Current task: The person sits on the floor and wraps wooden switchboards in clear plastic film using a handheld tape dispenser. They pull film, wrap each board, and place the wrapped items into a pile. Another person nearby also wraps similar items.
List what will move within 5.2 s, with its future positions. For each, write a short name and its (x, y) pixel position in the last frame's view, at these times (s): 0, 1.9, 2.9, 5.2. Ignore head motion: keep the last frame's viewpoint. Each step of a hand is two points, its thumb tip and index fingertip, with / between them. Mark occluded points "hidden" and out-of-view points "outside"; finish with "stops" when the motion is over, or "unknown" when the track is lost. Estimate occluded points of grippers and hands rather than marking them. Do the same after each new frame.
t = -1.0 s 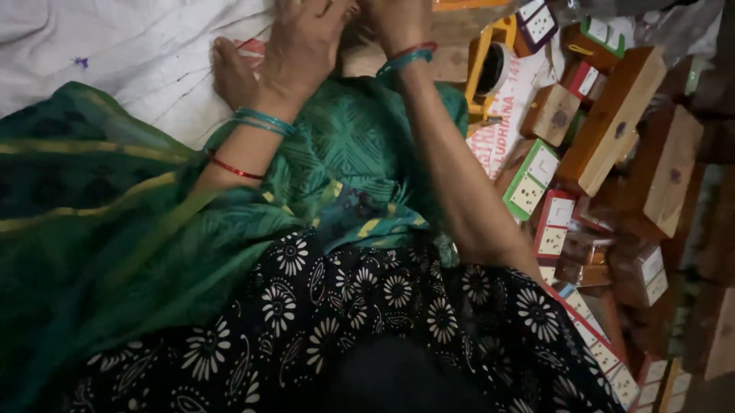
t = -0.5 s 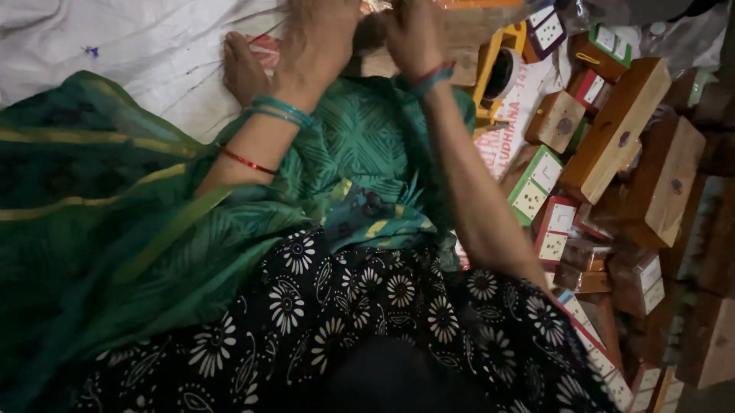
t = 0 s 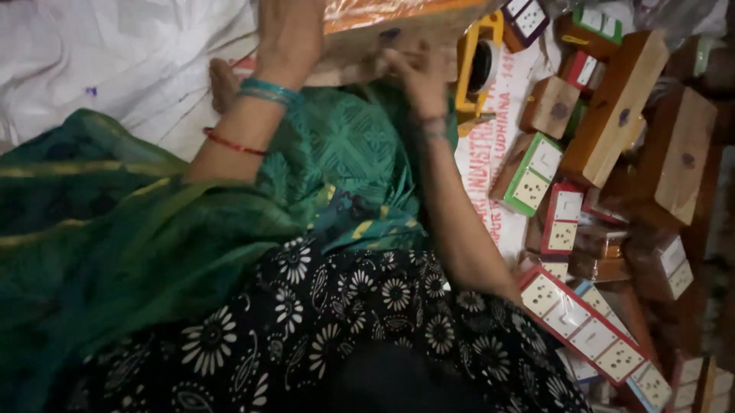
long orange wooden switchboard in clear plastic: (385, 25) (307, 46) (326, 34) outside
left hand: (318, 10)/(321, 4) (377, 28)/outside (377, 35)/outside unknown
right hand: (388, 52)/(410, 32) outside (418, 56)/(437, 46) outside

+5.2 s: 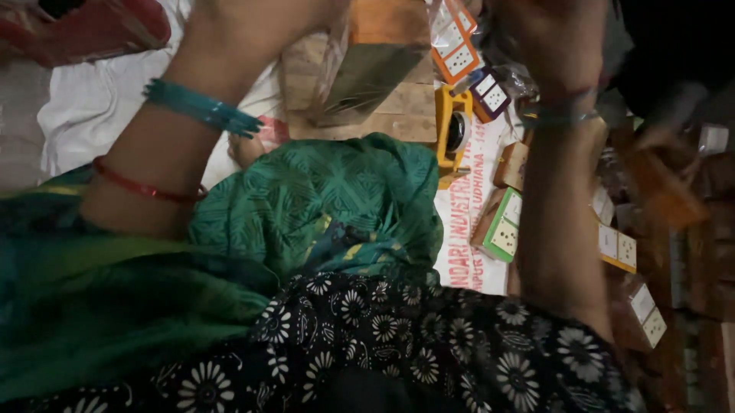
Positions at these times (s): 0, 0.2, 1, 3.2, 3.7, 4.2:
long orange wooden switchboard in clear plastic: (372, 57) (372, 57) (376, 67) hidden (382, 39) (407, 38)
right hand: (493, 3)/outside (444, 63)/(467, 22) (412, 60)/(429, 9) unknown

